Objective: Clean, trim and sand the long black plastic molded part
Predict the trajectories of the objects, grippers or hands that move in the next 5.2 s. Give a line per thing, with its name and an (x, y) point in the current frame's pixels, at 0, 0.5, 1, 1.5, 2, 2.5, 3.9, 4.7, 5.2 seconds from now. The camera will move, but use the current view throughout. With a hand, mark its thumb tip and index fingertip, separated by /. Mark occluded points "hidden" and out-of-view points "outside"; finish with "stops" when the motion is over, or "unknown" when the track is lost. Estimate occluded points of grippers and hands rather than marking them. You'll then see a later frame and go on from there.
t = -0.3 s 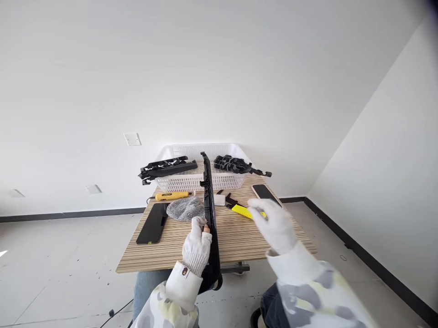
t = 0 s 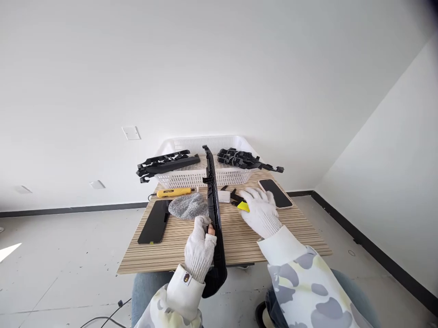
long black plastic molded part: (214, 215) (215, 212) (215, 216) (220, 219) (221, 222) (220, 226) (220, 232) stops
beige and gray sanding block: (224, 196) (233, 191) (225, 211) (237, 209) (242, 209) (238, 211) (230, 218) (237, 215) (235, 214)
left hand: (209, 227)/(210, 224) (210, 230)/(208, 225) (210, 231)/(209, 226) (214, 237)/(217, 222) (223, 240)/(226, 237) (227, 243)/(222, 251) (227, 247)/(222, 257) stops
right hand: (240, 208)/(236, 195) (229, 205)/(234, 189) (225, 222)/(232, 202) (236, 219)/(239, 206) (243, 216)/(247, 201) (235, 220)/(236, 208) (231, 218)/(238, 205) (239, 211)/(241, 205) (237, 214)/(240, 206)

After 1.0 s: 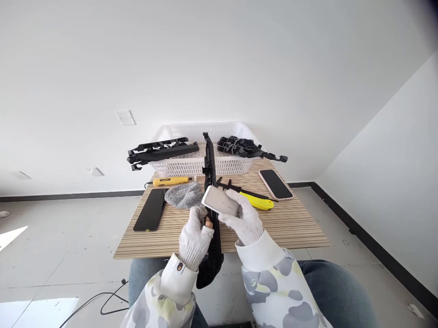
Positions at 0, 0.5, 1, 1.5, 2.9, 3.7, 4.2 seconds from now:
long black plastic molded part: (211, 206) (216, 209) (217, 212) (216, 216) (216, 222) stops
beige and gray sanding block: (221, 201) (234, 199) (239, 199) (235, 202) (226, 209) (234, 206) (232, 204)
left hand: (206, 221)/(205, 216) (210, 227)/(214, 212) (218, 230)/(222, 227) (223, 233)/(217, 241) (223, 237)/(217, 246) stops
right hand: (221, 212)/(229, 192) (233, 209)/(236, 196) (240, 206)/(245, 192) (232, 211)/(234, 198) (228, 209)/(236, 195) (236, 201)/(239, 196) (234, 205)/(237, 197)

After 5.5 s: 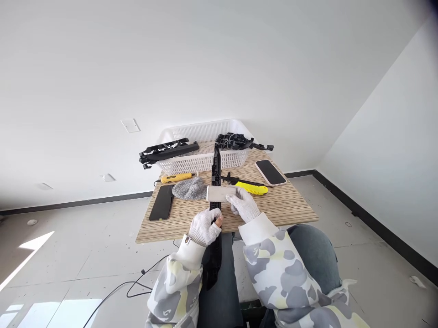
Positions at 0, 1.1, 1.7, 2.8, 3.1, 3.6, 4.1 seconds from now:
beige and gray sanding block: (221, 194) (221, 192) (229, 191) (221, 197) (224, 193) (225, 191) (223, 195)

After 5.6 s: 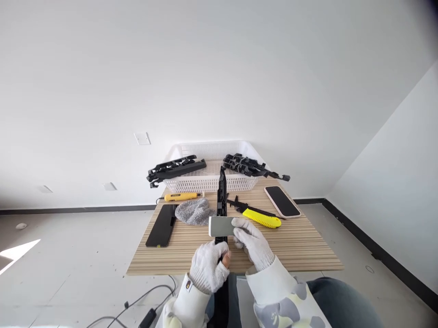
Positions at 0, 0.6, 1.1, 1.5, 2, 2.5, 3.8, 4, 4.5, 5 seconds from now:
beige and gray sanding block: (226, 226) (227, 224) (227, 227) (236, 220) (236, 221) (237, 219) (233, 220) (232, 232) (228, 228) (228, 225)
left hand: (227, 252)/(222, 264) (230, 255)/(221, 265) (226, 254)/(216, 261) (228, 252)/(217, 260) (230, 260)/(221, 265) (231, 266)/(221, 267) stops
right hand: (235, 227)/(236, 222) (238, 230)/(240, 228) (241, 234)/(242, 233) (242, 232)/(242, 231) (243, 231)/(241, 227) (242, 227)/(240, 223) (239, 228)/(241, 218) (239, 228)/(240, 229) (236, 220)/(237, 220) (237, 221)/(239, 212)

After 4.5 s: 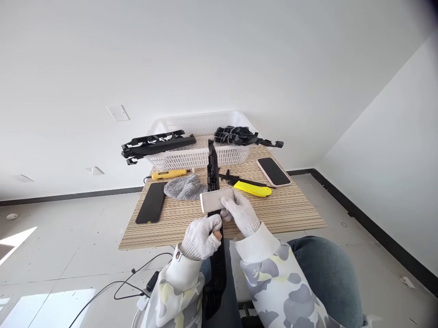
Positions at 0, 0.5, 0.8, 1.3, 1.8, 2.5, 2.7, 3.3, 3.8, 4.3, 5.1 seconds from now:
beige and gray sanding block: (218, 200) (217, 197) (227, 191) (226, 190) (232, 187) (216, 198) (217, 201) (224, 195) (218, 200) (220, 198) (217, 200)
right hand: (225, 191)/(227, 192) (226, 192)/(229, 184) (227, 193)/(230, 184) (228, 193)/(232, 184) (237, 188)/(239, 183) (229, 194)/(231, 187) (226, 197)/(229, 198) (225, 200)/(233, 196) (227, 198)/(231, 194) (230, 196)/(232, 192) (229, 200)/(229, 196)

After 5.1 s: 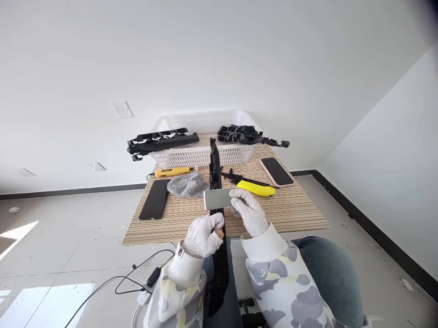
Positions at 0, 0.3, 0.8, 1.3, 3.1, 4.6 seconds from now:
long black plastic molded part: (217, 211) (217, 209) (217, 210) (216, 208) (207, 209) (205, 208)
beige and gray sanding block: (221, 199) (231, 190) (224, 198) (216, 192) stops
left hand: (222, 232)/(212, 233) (223, 230)/(212, 233) (224, 229)/(212, 233) (222, 230)/(213, 232) (216, 224)/(204, 227) (214, 222)/(203, 225)
right hand: (232, 198)/(233, 194) (237, 194)/(238, 186) (235, 190)/(239, 200) (219, 198)/(219, 195) (224, 188)/(231, 195) (223, 195)/(223, 185)

